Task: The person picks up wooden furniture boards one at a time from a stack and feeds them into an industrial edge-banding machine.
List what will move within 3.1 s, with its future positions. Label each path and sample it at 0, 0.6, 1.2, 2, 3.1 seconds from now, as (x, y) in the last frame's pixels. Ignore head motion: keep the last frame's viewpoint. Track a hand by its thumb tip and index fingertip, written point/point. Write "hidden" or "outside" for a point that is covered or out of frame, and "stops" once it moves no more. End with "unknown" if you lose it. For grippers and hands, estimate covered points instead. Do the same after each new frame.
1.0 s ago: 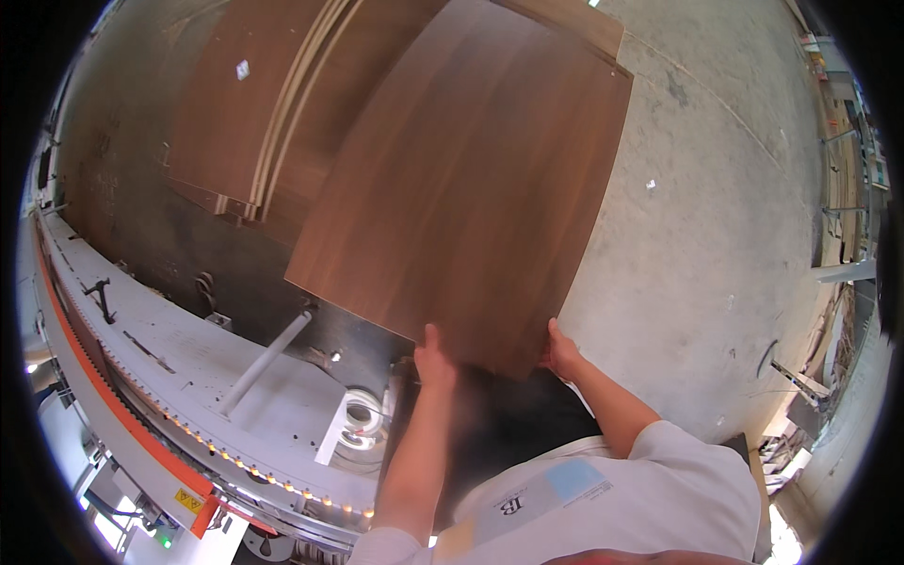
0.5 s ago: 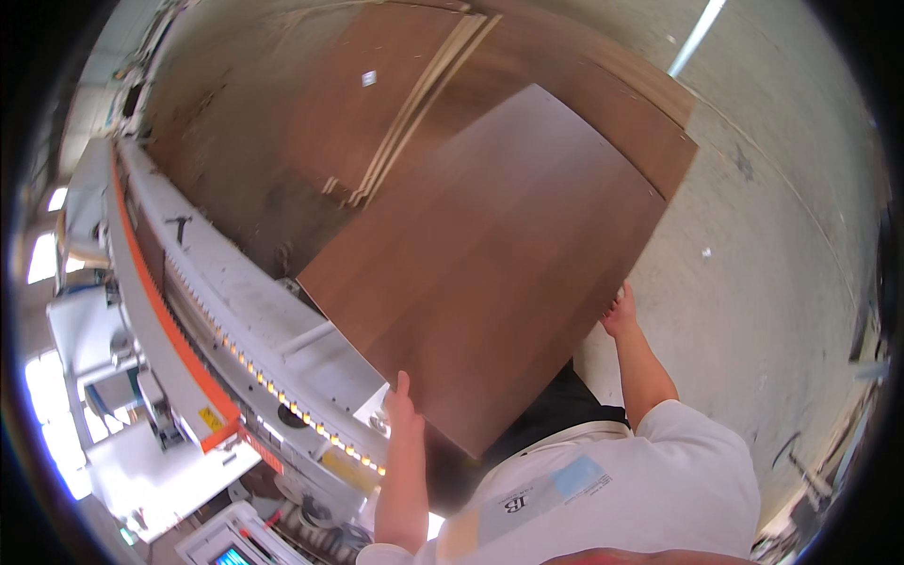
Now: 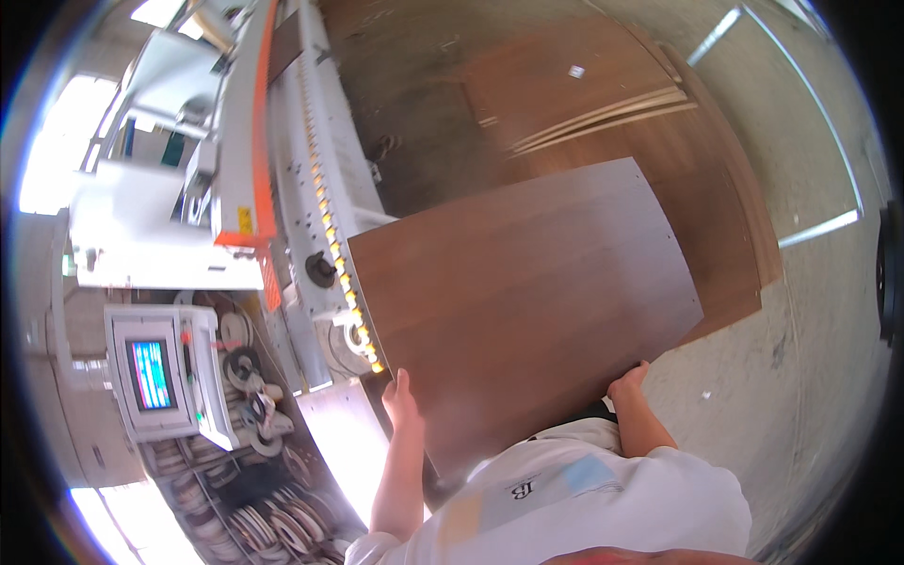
brown wooden board: (530, 304) (448, 343) (415, 383) (405, 343) (358, 280)
left hand: (403, 370)/(409, 387) (436, 483)/(446, 474) (504, 504)/(514, 496) (486, 458)/(496, 451) (530, 425)/(535, 427)
right hand: (645, 355)/(628, 345) (603, 295)/(578, 293) (459, 296)/(471, 285) (426, 233)/(438, 225) (623, 369)/(627, 380)

